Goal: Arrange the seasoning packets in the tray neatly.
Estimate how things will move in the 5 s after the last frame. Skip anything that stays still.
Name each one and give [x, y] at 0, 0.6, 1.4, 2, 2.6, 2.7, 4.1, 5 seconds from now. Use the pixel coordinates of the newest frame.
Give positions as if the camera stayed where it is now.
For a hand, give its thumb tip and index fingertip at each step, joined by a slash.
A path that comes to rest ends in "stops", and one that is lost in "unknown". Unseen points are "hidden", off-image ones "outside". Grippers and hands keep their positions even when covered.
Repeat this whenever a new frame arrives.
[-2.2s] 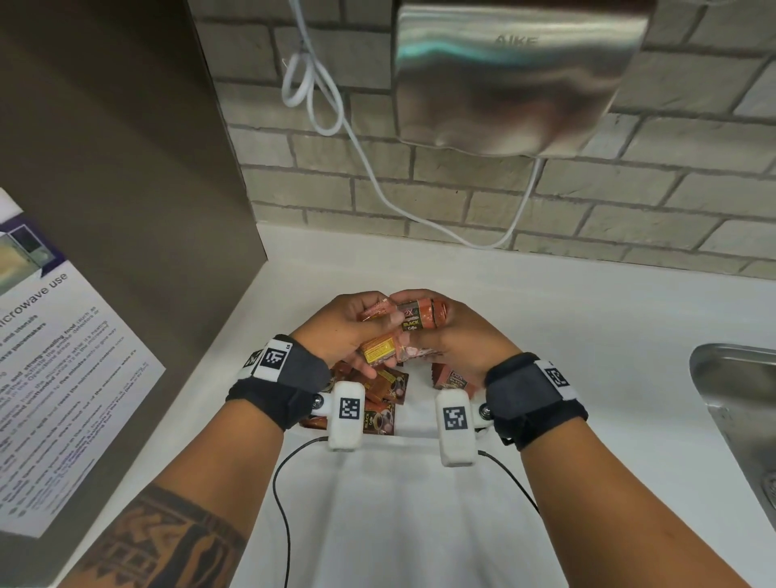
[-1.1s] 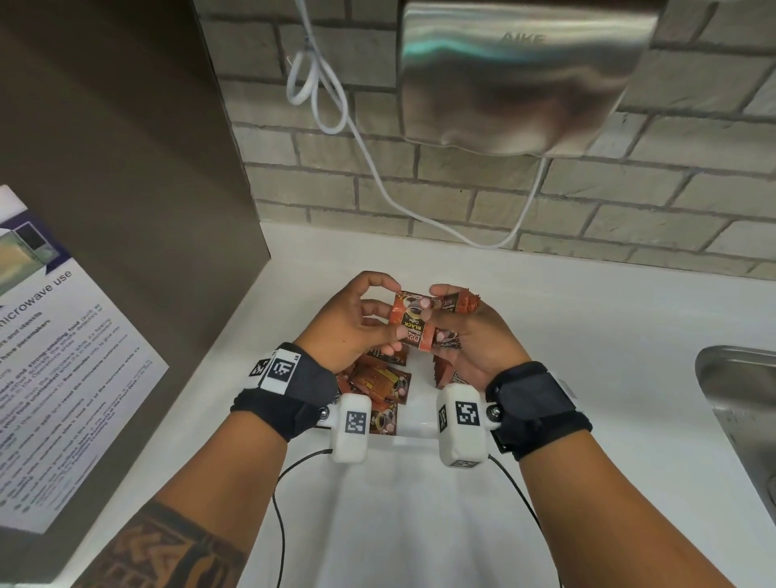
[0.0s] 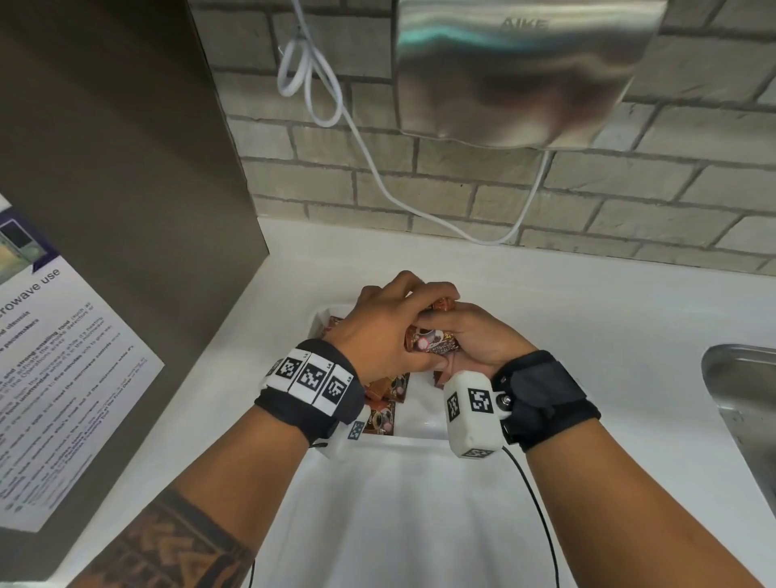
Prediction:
small stack of orange seasoning packets: [430, 336] [438, 302] [372, 296] [395, 287] [430, 402] [441, 406] [440, 372] [440, 404]
orange and black seasoning packet: hidden hidden hidden hidden [454, 385] [460, 390] [469, 397] hidden
left hand: [440, 364]/[453, 294] [438, 330]/[463, 263] [396, 295]/[399, 283] [413, 313]/[414, 287] [438, 419]/[447, 411] [450, 423]/[455, 408] [450, 402]/[462, 385] [452, 427]/[444, 416]
right hand: [412, 320]/[405, 321] [429, 290]/[423, 287] [400, 279]/[404, 276] [409, 275]/[410, 273] [473, 373]/[463, 376] [474, 376]/[466, 380] [458, 370]/[464, 360] [476, 381]/[468, 387]

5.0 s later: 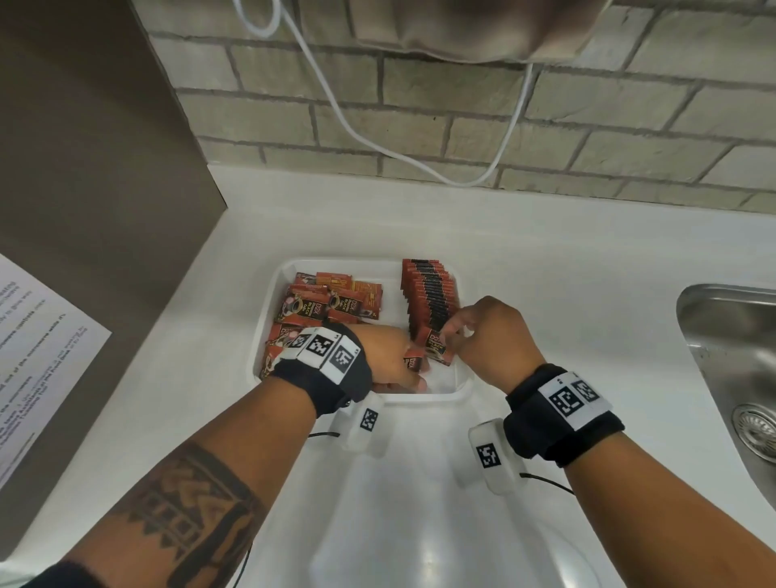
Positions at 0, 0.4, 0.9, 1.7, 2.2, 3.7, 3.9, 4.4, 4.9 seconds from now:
small stack of orange seasoning packets: [415, 358] [429, 355] [425, 357] [411, 324] [379, 332] [420, 354] [410, 341] [416, 327] [402, 351]
left hand: [427, 381]/[419, 370] [434, 383]/[421, 369] [434, 382]/[420, 373] [424, 357]/[428, 343] [402, 356]/[372, 360] [428, 376]/[420, 374] [411, 369]/[422, 370] [423, 365]/[428, 346] [425, 374]/[404, 375]
right hand: [451, 333]/[443, 339] [447, 334]/[443, 325] [444, 342]/[446, 330] [437, 315]/[438, 314] [458, 329]/[451, 335] [447, 337]/[448, 331] [431, 338]/[437, 331] [442, 313]/[439, 318] [452, 334]/[450, 340]

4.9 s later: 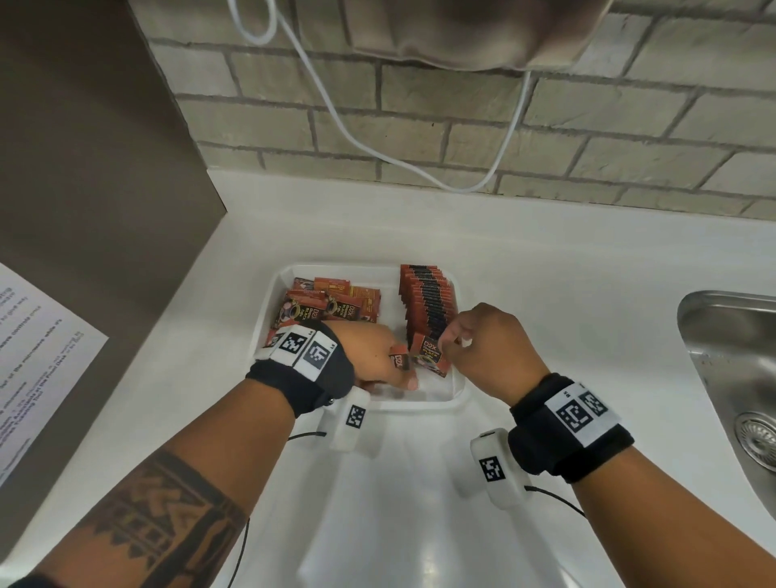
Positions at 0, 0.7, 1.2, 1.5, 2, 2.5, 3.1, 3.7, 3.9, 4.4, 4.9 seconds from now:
small stack of orange seasoning packets: [399, 358] [422, 362] [416, 361] [413, 337] [426, 348] [427, 359] [430, 355] [426, 358] [429, 358] [430, 358] [434, 363]
left hand: [421, 381]/[400, 382] [447, 397]/[423, 386] [427, 389]/[416, 382] [407, 378]/[416, 363] [416, 371]/[398, 353] [410, 370]/[405, 369] [426, 387]/[424, 371] [403, 364]/[382, 354] [410, 368]/[391, 351] [420, 374]/[401, 354] [425, 374]/[406, 350]
right hand: [449, 341]/[447, 347] [443, 357]/[443, 346] [442, 351]/[445, 339] [434, 335]/[436, 333] [452, 338]/[443, 342] [449, 350]/[444, 358] [447, 351]/[443, 353] [446, 349]/[442, 349] [449, 348]/[445, 350] [449, 349]/[447, 350] [448, 351]/[447, 341]

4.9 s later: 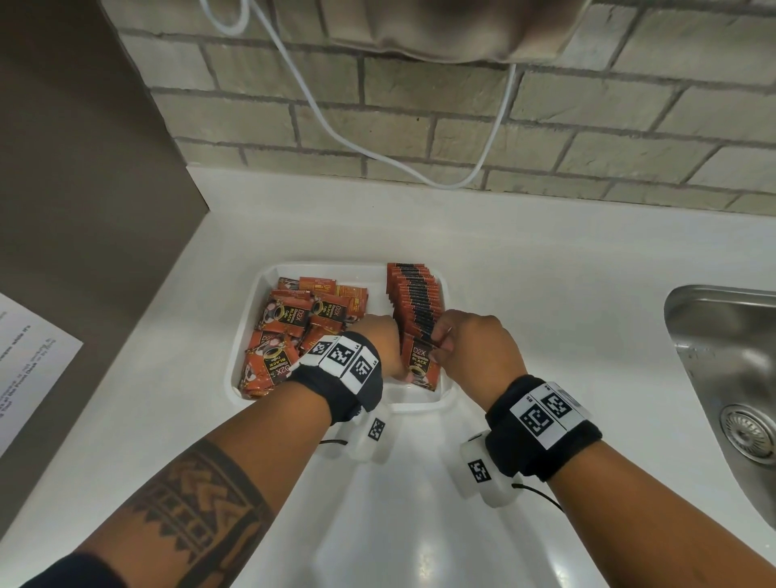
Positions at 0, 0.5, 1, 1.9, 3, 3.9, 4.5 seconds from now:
loose bunch of orange seasoning packets: [325, 302] [325, 302] [325, 302] [325, 302] [325, 302] [325, 302] [299, 306]
left hand: [413, 374]/[394, 349] [417, 381]/[402, 384] [431, 375]/[417, 388] [425, 372]/[421, 384] [427, 375]/[427, 381] [375, 361]/[369, 382] [302, 339]/[305, 283]
right hand: [436, 351]/[434, 341] [436, 349]/[431, 340] [436, 350]/[432, 344] [439, 353]/[433, 350] [435, 353]/[431, 347] [429, 353]/[426, 357] [316, 300]/[327, 303]

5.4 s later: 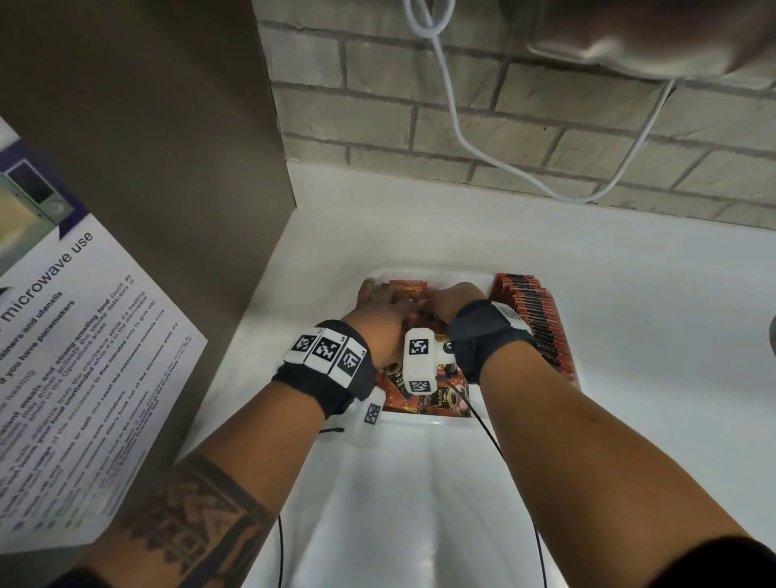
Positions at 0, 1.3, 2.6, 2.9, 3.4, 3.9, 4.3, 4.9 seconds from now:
loose bunch of orange seasoning packets: [415, 302] [508, 249] [545, 272] [485, 294] [477, 299] [475, 299] [479, 282] [470, 293]
left hand: [416, 342]/[423, 302] [428, 332]/[416, 304] [446, 302]/[445, 303] [444, 296]/[455, 299] [498, 283]/[503, 296] [486, 296]/[490, 273] [483, 269]/[482, 261] [490, 282]/[488, 257]
right hand: [421, 326]/[429, 321] [517, 239]/[520, 252] [554, 269]/[556, 270] [499, 287]/[507, 291] [475, 289]/[468, 294] [494, 312]/[505, 272] [500, 281]/[502, 277] [502, 289]/[498, 276]

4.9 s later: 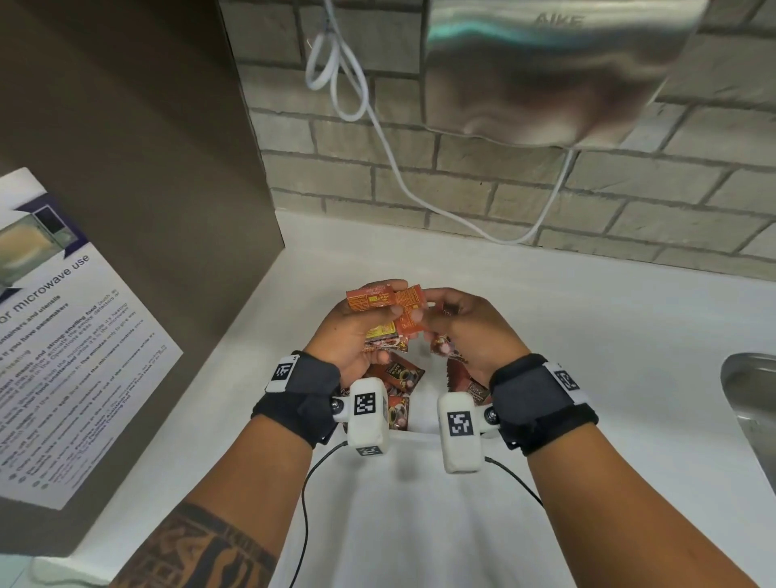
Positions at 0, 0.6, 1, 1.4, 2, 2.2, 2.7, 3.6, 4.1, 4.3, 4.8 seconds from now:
loose bunch of orange seasoning packets: [388, 314] [390, 306] [382, 299] [386, 309] [381, 312] [400, 314] [396, 311] [407, 313] [418, 306] [421, 301] [412, 298]
left hand: [401, 304]/[406, 285] [394, 296]/[398, 286] [387, 288]/[385, 276] [387, 290]/[385, 284] [410, 319]/[409, 309] [422, 333]/[421, 320] [397, 300]/[391, 294] [412, 290]/[415, 276] [430, 323]/[429, 290] [407, 306]/[420, 285] [417, 304]/[420, 292]
right hand: [415, 312]/[414, 301] [443, 329]/[445, 292] [430, 302]/[423, 308] [421, 320]/[415, 316] [421, 297]/[417, 275] [401, 315]/[406, 299] [445, 305]/[432, 288] [413, 347]/[399, 317] [415, 300]/[421, 281] [429, 291]/[426, 270] [418, 294]/[417, 283]

